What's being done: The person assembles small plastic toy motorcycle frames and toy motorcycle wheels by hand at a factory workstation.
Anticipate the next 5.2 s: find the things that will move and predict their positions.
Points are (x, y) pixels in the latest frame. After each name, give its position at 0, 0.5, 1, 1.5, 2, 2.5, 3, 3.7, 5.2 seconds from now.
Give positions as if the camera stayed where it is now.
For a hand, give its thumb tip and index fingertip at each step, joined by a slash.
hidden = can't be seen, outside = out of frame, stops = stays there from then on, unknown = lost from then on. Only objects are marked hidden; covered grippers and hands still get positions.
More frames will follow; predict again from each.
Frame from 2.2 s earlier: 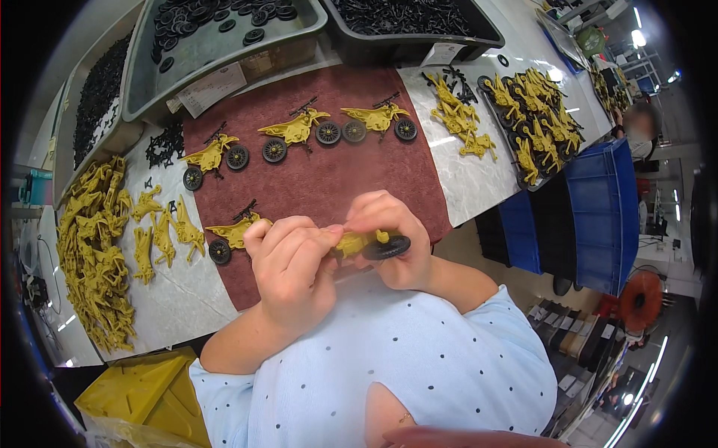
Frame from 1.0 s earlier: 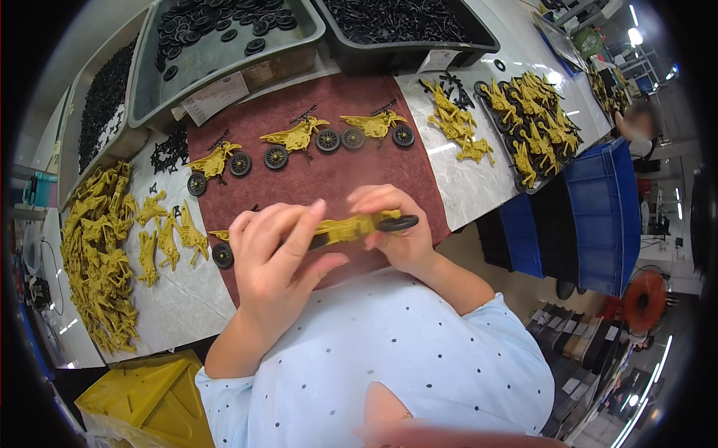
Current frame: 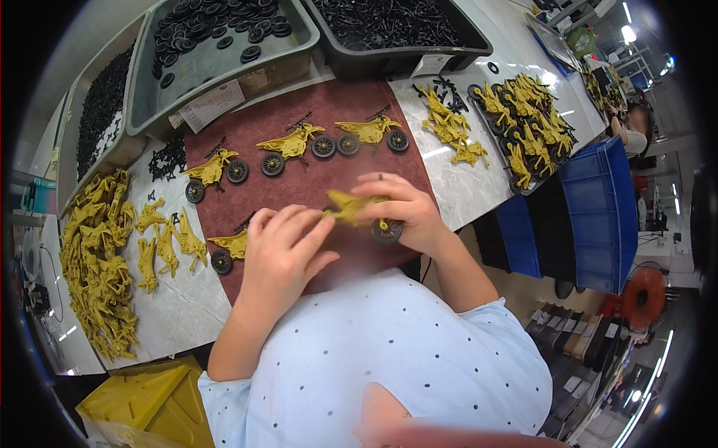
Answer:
yellow toy motorcycle: (357, 209) (380, 195) stops
yellow toy motorcycle: (232, 246) (232, 246) (232, 246) (232, 246) (232, 246) hidden hidden (223, 247) (218, 245)
yellow plastic frame half: hidden hidden (445, 125) (277, 216) (243, 231) (230, 234) (243, 240) (251, 238) (250, 238)
left hand: (325, 252)/(323, 223) (240, 236)/(235, 215) (205, 248)/(199, 229) (246, 265)/(228, 231) (255, 261)/(236, 218) (247, 251)/(191, 218) (233, 257)/(226, 233) (241, 258)/(239, 239) (241, 254)/(240, 236)
right hand: (368, 226)/(360, 216) (445, 161)/(430, 157) (436, 130)/(442, 125) (303, 202)/(307, 195) (263, 239)/(256, 198) (249, 248)/(238, 222) (244, 234)/(245, 217) (263, 245)/(256, 216) (257, 248)/(243, 207)

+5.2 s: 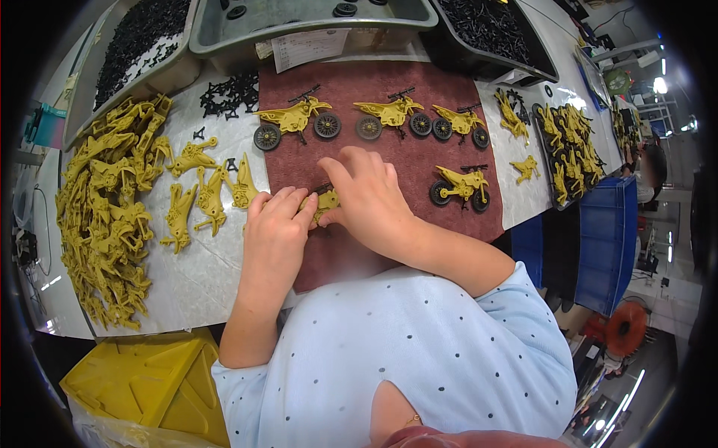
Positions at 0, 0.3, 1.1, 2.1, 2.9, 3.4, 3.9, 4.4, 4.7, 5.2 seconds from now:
yellow toy motorcycle: (322, 204) (319, 213) (332, 224) (367, 241) (386, 223) (449, 198) (465, 196) stops
yellow plastic frame half: (526, 168) (526, 168) (526, 168) (526, 168) (526, 168) (526, 168) (526, 168) (514, 176) (517, 132) (468, 116)
left hand: (309, 219)/(313, 197) (310, 210)/(311, 195) (317, 240)/(305, 218) (334, 227)/(345, 226) (379, 238)/(379, 218) (419, 221)/(444, 194) (439, 201)/(456, 191) (446, 132)/(452, 122) (467, 121)/(474, 105) (443, 126)/(452, 103)
right hand: (328, 214)/(326, 166) (327, 214)/(322, 167) (346, 236)/(337, 208) (386, 241)/(374, 222) (394, 231)/(387, 209) (473, 209)/(464, 198) (531, 175)/(524, 157) (521, 183)/(522, 168) (519, 145)/(521, 131) (468, 123)/(469, 108)

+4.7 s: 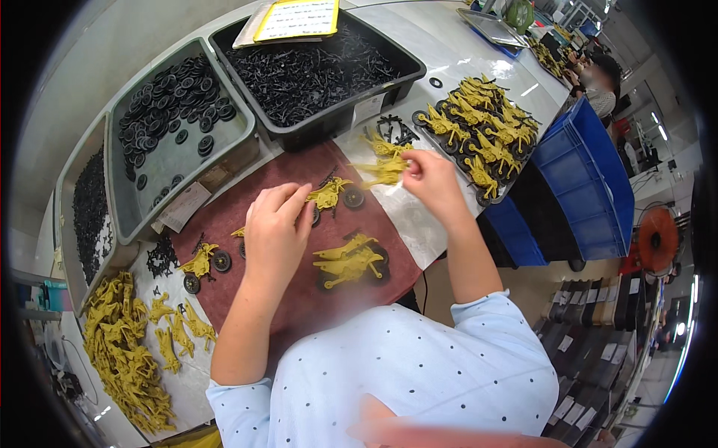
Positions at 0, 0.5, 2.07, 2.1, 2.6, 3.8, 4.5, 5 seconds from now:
yellow toy motorcycle: (329, 196) (326, 194) (332, 191) (332, 192) (331, 194) (338, 261) (340, 265) (335, 285)
yellow plastic frame half: (384, 170) (328, 187) (334, 185) (334, 186) (332, 191) hidden hidden hidden
left hand: (310, 206)/(307, 189) (320, 204)/(317, 179) (323, 211)/(325, 190) (323, 210)/(325, 191) (324, 209)/(323, 193) (325, 276)/(318, 255) (319, 280)/(315, 259) (315, 284)/(317, 272)
right hand: (406, 174)/(403, 157) (342, 186)/(338, 171) (328, 205)/(349, 172) (328, 206)/(349, 173) (332, 196)/(343, 182) (339, 268)/(331, 241) (337, 282)/(328, 251) (329, 294)/(328, 272)

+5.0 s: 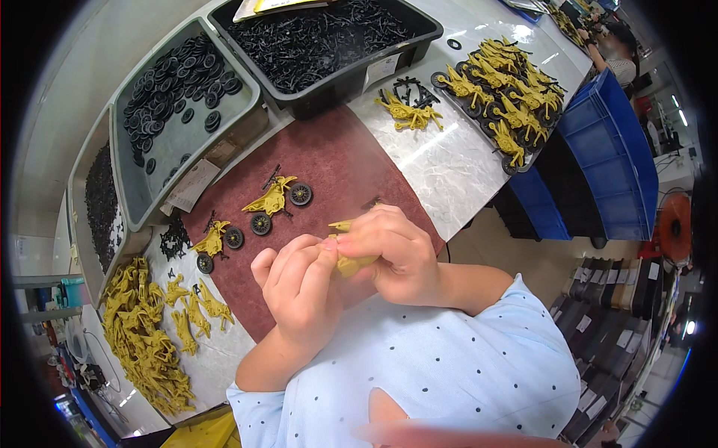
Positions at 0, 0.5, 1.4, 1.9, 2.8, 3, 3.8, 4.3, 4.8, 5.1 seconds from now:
yellow toy motorcycle: (351, 262) (342, 247) (356, 250) (348, 268) (335, 248) (341, 257) (344, 261) (323, 272) (351, 217) (356, 191)
left hand: (329, 261)/(331, 249) (335, 258)/(321, 239) (336, 279)/(327, 260) (329, 268)/(334, 243) (320, 272)/(311, 248) (327, 270)/(315, 250) (329, 274)/(329, 259) (326, 283)/(326, 272) (340, 227)/(342, 207) (353, 208)/(355, 194)
right hand: (344, 272)/(342, 249) (340, 259)/(328, 235) (351, 274)/(337, 237) (349, 278)/(341, 234) (364, 202)/(335, 210) (348, 269)/(331, 226) (345, 279)/(341, 251) (355, 286)/(349, 272) (380, 224)/(365, 199) (426, 128)/(417, 113)

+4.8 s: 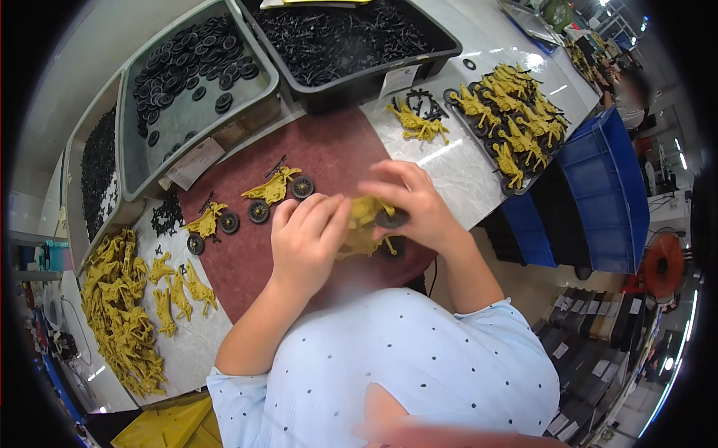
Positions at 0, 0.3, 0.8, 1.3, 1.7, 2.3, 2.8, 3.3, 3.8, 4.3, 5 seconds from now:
yellow toy motorcycle: (361, 212) (366, 190) (322, 209) (322, 209) (322, 209) (322, 209) (322, 209) (322, 209) (322, 209) (322, 209) hidden
yellow toy motorcycle: (274, 189) (274, 189) (274, 189) (271, 195) (277, 193) (282, 187) (286, 185) (284, 210) (314, 235) (316, 247) (324, 237)
yellow plastic frame half: hidden (410, 121) (407, 104) (270, 185) (277, 191) (281, 183) (282, 183) hidden hidden hidden hidden
left hand: (339, 224)/(345, 205) (353, 208)/(357, 194) (311, 212)/(316, 198) (261, 198)/(254, 173) (274, 207)/(265, 183) (276, 205)/(269, 186) (274, 194)/(271, 184) (276, 222)/(276, 208) (279, 259)/(267, 241) (288, 269)/(269, 244) (280, 278)/(273, 268)
right hand: (378, 227)/(368, 200) (432, 140)/(425, 125) (405, 122)/(414, 107) (292, 180)/(278, 163) (289, 189)/(275, 178) (290, 195)/(276, 166) (294, 192)/(279, 160) (306, 215)/(279, 195) (301, 254)/(287, 228) (309, 267)/(297, 239) (329, 284)/(322, 258)

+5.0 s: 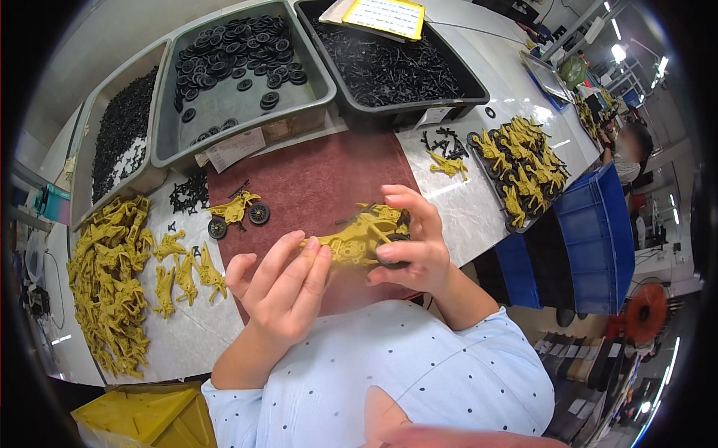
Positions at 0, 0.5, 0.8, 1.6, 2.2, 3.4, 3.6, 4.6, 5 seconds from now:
yellow toy motorcycle: (359, 239) (381, 212) stops
yellow toy motorcycle: (236, 209) (236, 209) (236, 209) (236, 209) (235, 204) (242, 208) (242, 210) (251, 212) (247, 218)
yellow plastic frame half: (449, 167) (449, 167) (440, 164) (399, 138) (240, 197) (245, 205) (245, 207) (253, 208) (247, 216)
left hand: (324, 265)/(324, 253) (345, 233)/(343, 219) (368, 245)/(372, 218) (211, 214)/(196, 186) (234, 213)/(223, 189) (239, 218)/(232, 197) (240, 219)/(231, 199) (249, 231)/(240, 213) (248, 238)/(234, 225)
right hand: (367, 278)/(372, 250) (420, 200)/(428, 170) (449, 168)/(447, 156) (399, 154)/(403, 132) (245, 214)/(234, 191) (257, 201)/(247, 190) (254, 206)/(245, 193) (263, 240)/(271, 229) (265, 245)/(269, 234)

